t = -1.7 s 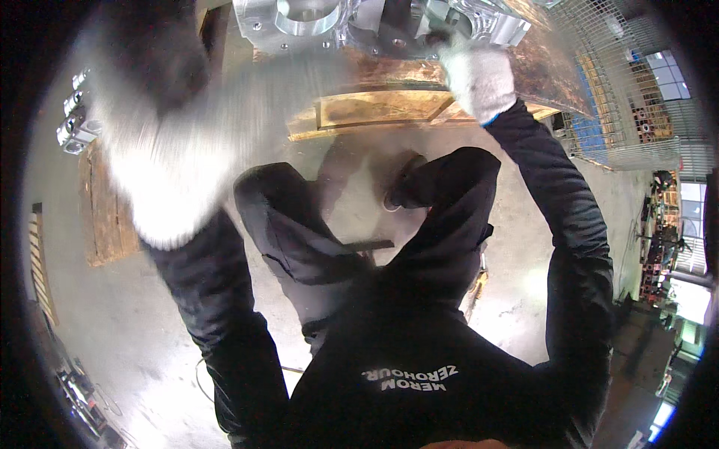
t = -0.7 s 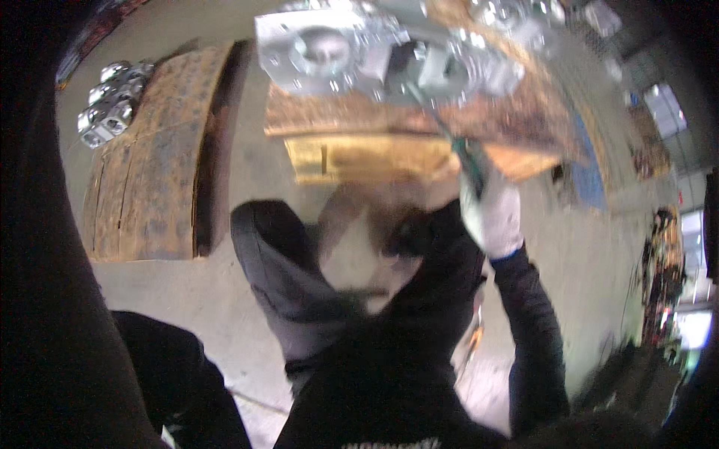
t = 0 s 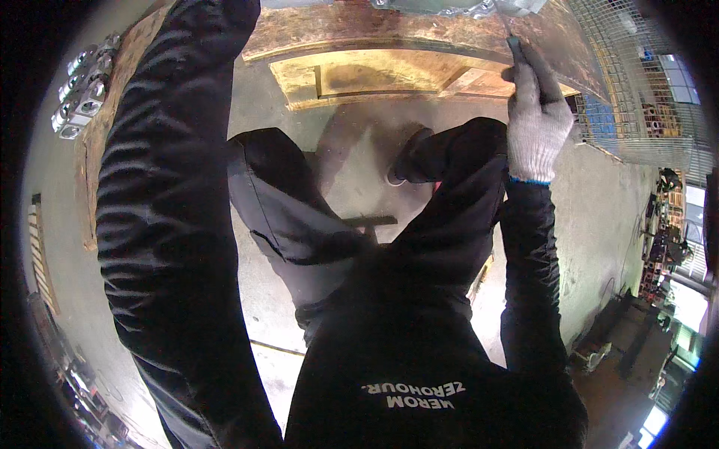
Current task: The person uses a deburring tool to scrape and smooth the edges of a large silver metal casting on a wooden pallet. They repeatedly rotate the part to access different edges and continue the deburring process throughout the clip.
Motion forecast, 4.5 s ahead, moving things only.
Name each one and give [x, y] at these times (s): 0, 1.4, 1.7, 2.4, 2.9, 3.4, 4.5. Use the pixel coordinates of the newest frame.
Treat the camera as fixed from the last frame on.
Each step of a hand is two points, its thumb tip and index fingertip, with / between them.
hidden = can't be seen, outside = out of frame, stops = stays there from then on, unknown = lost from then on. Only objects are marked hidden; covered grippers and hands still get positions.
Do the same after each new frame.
large silver metal casting: [433, 6] outside outside outside outside outside outside
green-handled deburring file: [512, 40] [462, 229] [437, 228] [441, 225] [441, 225] hidden hidden
ball-peen hammer: hidden hidden hidden hidden hidden [487, 211] [557, 174]
long steel chisel: hidden [435, 238] [435, 238] hidden hidden [501, 201] [436, 60]
right hand: [523, 70]/[522, 53] [452, 240]/[460, 240] [428, 251]/[444, 245] [409, 229]/[412, 232] [393, 205]/[396, 209] [473, 223]/[474, 218] [514, 178]/[506, 167]

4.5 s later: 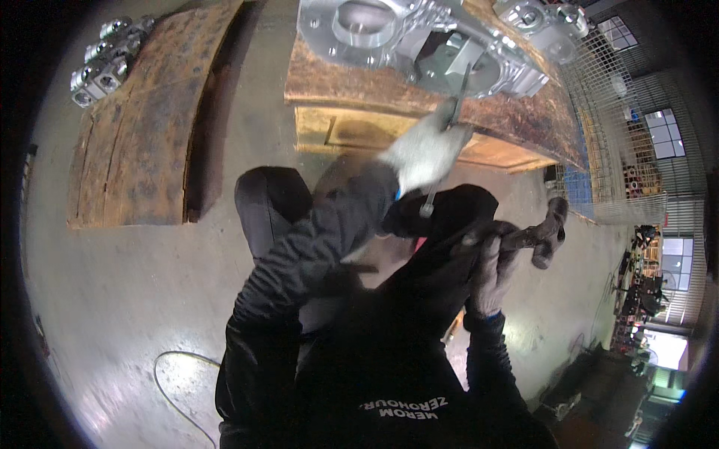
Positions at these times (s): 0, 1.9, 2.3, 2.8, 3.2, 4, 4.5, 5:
ball-peen hammer: [530, 236] [433, 155] [449, 225] [471, 238] [453, 219] [499, 228] [503, 224] [515, 223]
long steel chisel: [448, 137] [448, 86] [449, 113] [477, 119] [480, 110] [413, 115] [438, 109] [467, 100]
left hand: [455, 145]/[458, 125] [475, 70]/[472, 84] [468, 82]/[467, 102] [481, 81]/[491, 94] [477, 82]/[486, 93] [419, 94]/[404, 79] [440, 84]/[432, 80] [478, 86]/[445, 57]
right hand: [494, 238]/[488, 229] [415, 228]/[427, 190] [441, 249]/[451, 215] [460, 262]/[467, 233] [459, 254]/[460, 216] [499, 245]/[478, 237] [495, 240]/[484, 225] [504, 236]/[494, 226]

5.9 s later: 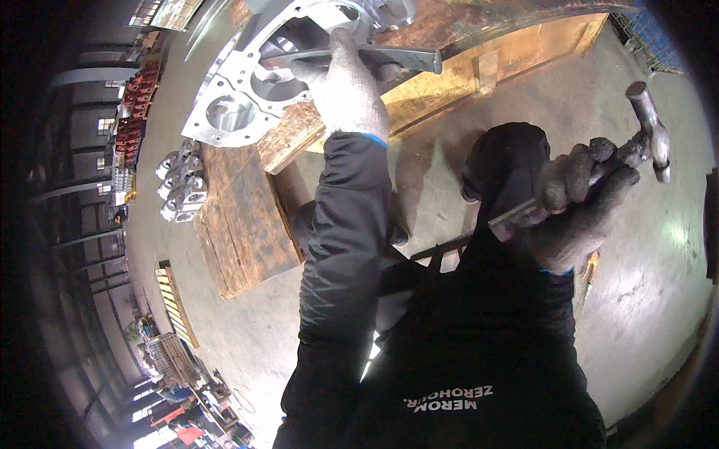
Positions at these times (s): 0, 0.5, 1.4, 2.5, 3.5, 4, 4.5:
large silver metal casting: [286, 62] [286, 62] [286, 62] hidden [317, 35] stops
green-handled deburring file: [551, 215] [551, 215] [551, 215] [551, 215] [559, 154] [358, 91] [349, 97]
ball-peen hammer: [618, 163] [534, 120] [538, 151] [513, 246] hidden hidden hidden
long steel chisel: [352, 55] [346, 84] [388, 115] [504, 229] hidden hidden hidden
left hand: [341, 33]/[329, 38] [330, 69]/[310, 66] [393, 108]/[388, 86] unknown
right hand: [627, 172]/[582, 150] [535, 140]/[496, 151] [519, 191]/[505, 168] [509, 265]/[524, 249] [539, 162]/[551, 132] [418, 127]/[406, 88] [391, 112]/[379, 90]

